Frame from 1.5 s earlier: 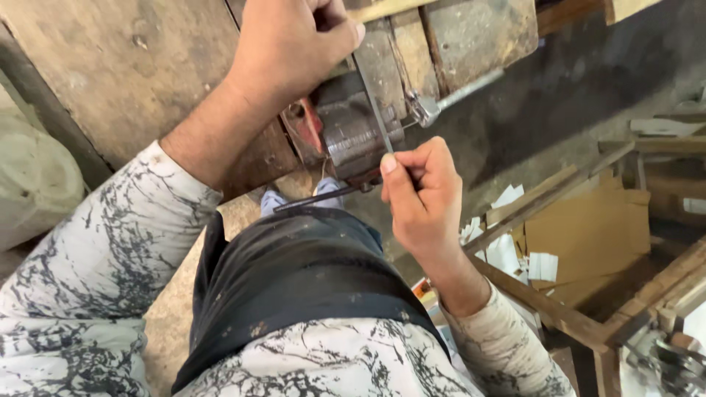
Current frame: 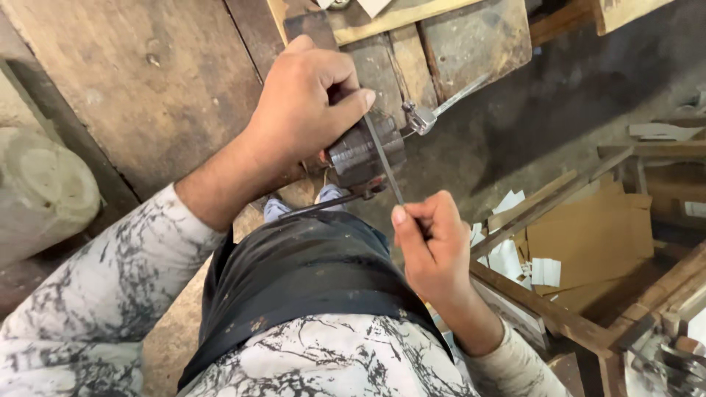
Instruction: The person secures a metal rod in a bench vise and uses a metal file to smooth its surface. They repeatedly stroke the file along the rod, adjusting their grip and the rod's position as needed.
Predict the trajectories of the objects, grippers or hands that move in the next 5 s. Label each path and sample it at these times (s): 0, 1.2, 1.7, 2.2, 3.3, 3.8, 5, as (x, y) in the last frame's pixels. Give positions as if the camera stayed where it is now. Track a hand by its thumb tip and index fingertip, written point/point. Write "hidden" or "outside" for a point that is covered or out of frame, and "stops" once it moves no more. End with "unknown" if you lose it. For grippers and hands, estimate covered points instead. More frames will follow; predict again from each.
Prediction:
thin metal file: (382, 157) (379, 112) (377, 113) (366, 93) (368, 117) (367, 109) (390, 157)
left hand: (368, 78)/(340, 78) (377, 60)/(354, 63) (351, 50)/(328, 54) (372, 43)/(348, 48) (359, 63)/(334, 72) (342, 47)/(320, 52) (375, 86)/(349, 92)
right hand: (390, 185)/(402, 194) (397, 182)/(408, 192) (394, 176)/(404, 184) (387, 171)/(400, 181) (388, 188)/(397, 198) (383, 175)/(394, 183) (402, 205)/(414, 210)

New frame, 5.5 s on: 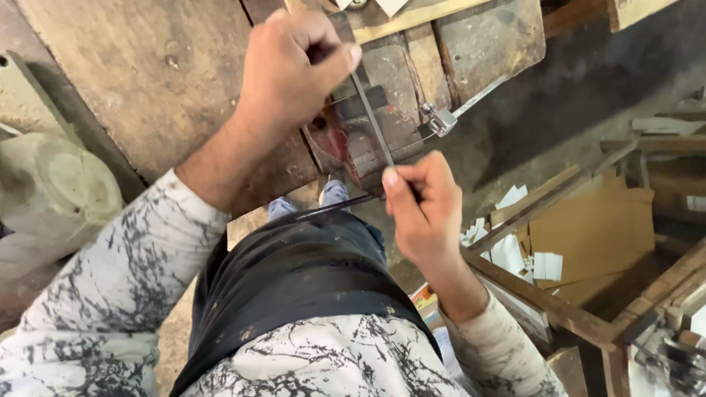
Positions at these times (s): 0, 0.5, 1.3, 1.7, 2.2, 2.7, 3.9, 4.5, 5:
thin metal file: (371, 116) (379, 161) (376, 162) (365, 110) (359, 118) (359, 112) (358, 120) (364, 135) (372, 166)
left hand: (355, 59)/(334, 69) (364, 88)/(340, 95) (373, 69)/(344, 78) (338, 50)/(316, 57) (351, 67)/(332, 83) (331, 50)/(313, 60) (347, 65)/(327, 79) (344, 80)/(325, 94) (358, 91)/(337, 104)
right hand: (395, 182)/(406, 190) (394, 207)/(405, 214) (388, 192)/(400, 201) (385, 182)/(395, 190) (385, 196)/(395, 204) (380, 180)/(390, 188) (380, 190)/(391, 196) (382, 194)/(394, 205) (382, 205)/(391, 215)

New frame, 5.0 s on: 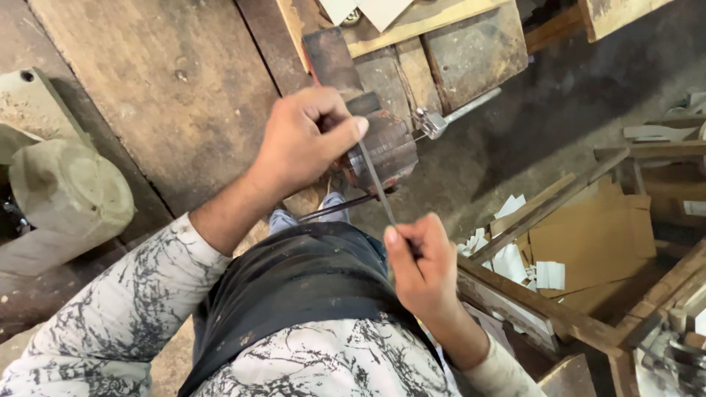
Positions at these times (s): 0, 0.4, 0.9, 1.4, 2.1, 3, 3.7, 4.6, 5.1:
thin metal file: (375, 180) (369, 161) (352, 142) (356, 130) (353, 138) (365, 186) (366, 163) (355, 130) (358, 154)
left hand: (362, 110)/(342, 122) (350, 96)/(330, 107) (342, 91)/(325, 104) (335, 78)/(322, 88) (333, 82)/(319, 93) (354, 113)/(335, 124) (350, 103)/(331, 114) (336, 74)/(321, 86) (338, 101)/(324, 113)
right hand: (385, 216)/(394, 225) (383, 204)/(394, 212) (375, 203)/(386, 210) (377, 194)/(387, 200) (375, 200)/(385, 205) (375, 216)/(387, 225) (378, 214)/(391, 221) (375, 191)/(387, 196) (381, 218)/(393, 223)

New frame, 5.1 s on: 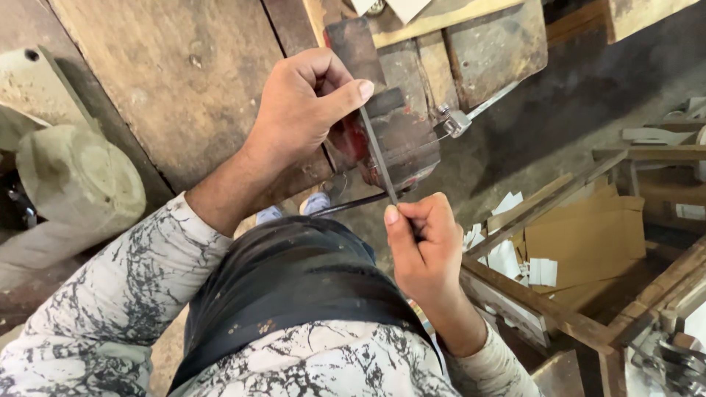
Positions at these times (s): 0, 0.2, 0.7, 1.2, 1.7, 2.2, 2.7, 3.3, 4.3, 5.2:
thin metal file: (376, 151) (387, 187) (382, 172) (385, 162) (381, 145) (375, 157) (377, 135) (380, 141) (384, 133) (398, 167)
left hand: (359, 95)/(344, 107) (373, 122)/(352, 132) (378, 105)/(355, 117) (383, 102)/(359, 109) (364, 87)/(343, 92) (381, 83)/(355, 94) (357, 78)/(338, 85) (378, 79)/(354, 88) (387, 77)/(361, 88) (390, 103)/(366, 111)
right hand: (395, 218)/(407, 223) (397, 233)/(409, 240) (389, 220)/(402, 227) (399, 215)/(413, 223) (397, 209)/(411, 217) (388, 205)/(404, 215) (394, 196)/(407, 205) (395, 198)/(410, 207) (400, 197)/(415, 207) (408, 210)/(421, 220)

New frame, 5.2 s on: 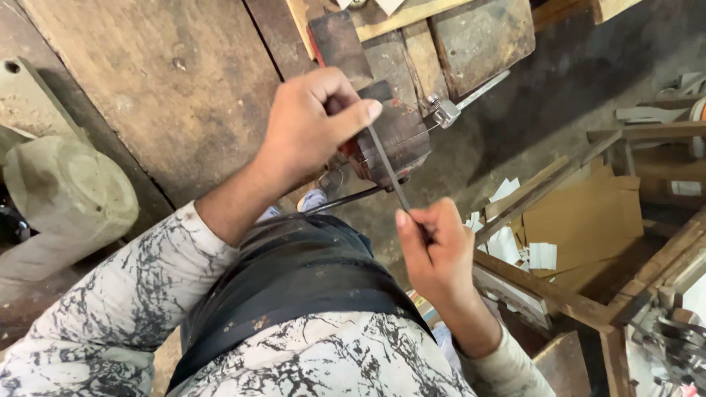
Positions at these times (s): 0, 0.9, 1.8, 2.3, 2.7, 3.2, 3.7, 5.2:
thin metal file: (387, 164) (378, 140) (372, 124) (387, 153) (383, 156) (388, 154) (391, 174) (388, 122)
left hand: (375, 99)/(352, 109) (358, 91)/(340, 101) (355, 66)/(336, 77) (378, 87)/(355, 94) (369, 99)/(349, 107) (375, 97)/(354, 103) (381, 99)/(357, 109) (363, 63)/(341, 62)
right hand: (399, 207)/(413, 217) (397, 203)/(412, 212) (391, 184)/(406, 192) (395, 196)/(410, 203) (394, 205)/(408, 214) (403, 205)/(417, 215) (398, 207)/(413, 215) (399, 179)/(413, 187)

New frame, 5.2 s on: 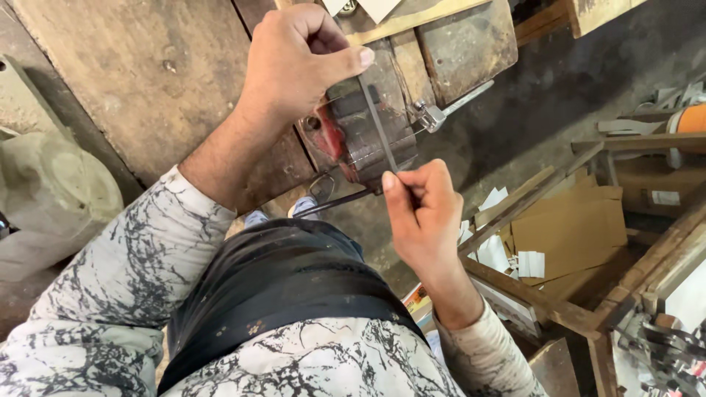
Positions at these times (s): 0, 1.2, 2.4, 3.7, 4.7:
thin metal file: (376, 119) (374, 114) (377, 125) (386, 163) (392, 176)
left hand: (351, 61)/(329, 59) (355, 61)/(332, 56) (363, 78)/(337, 77) (379, 92)/(352, 95) (386, 108)/(357, 109)
right hand: (388, 176)/(402, 184) (390, 175)/(404, 183) (395, 190)/(407, 199) (391, 196)/(406, 206) (399, 207)/(413, 218)

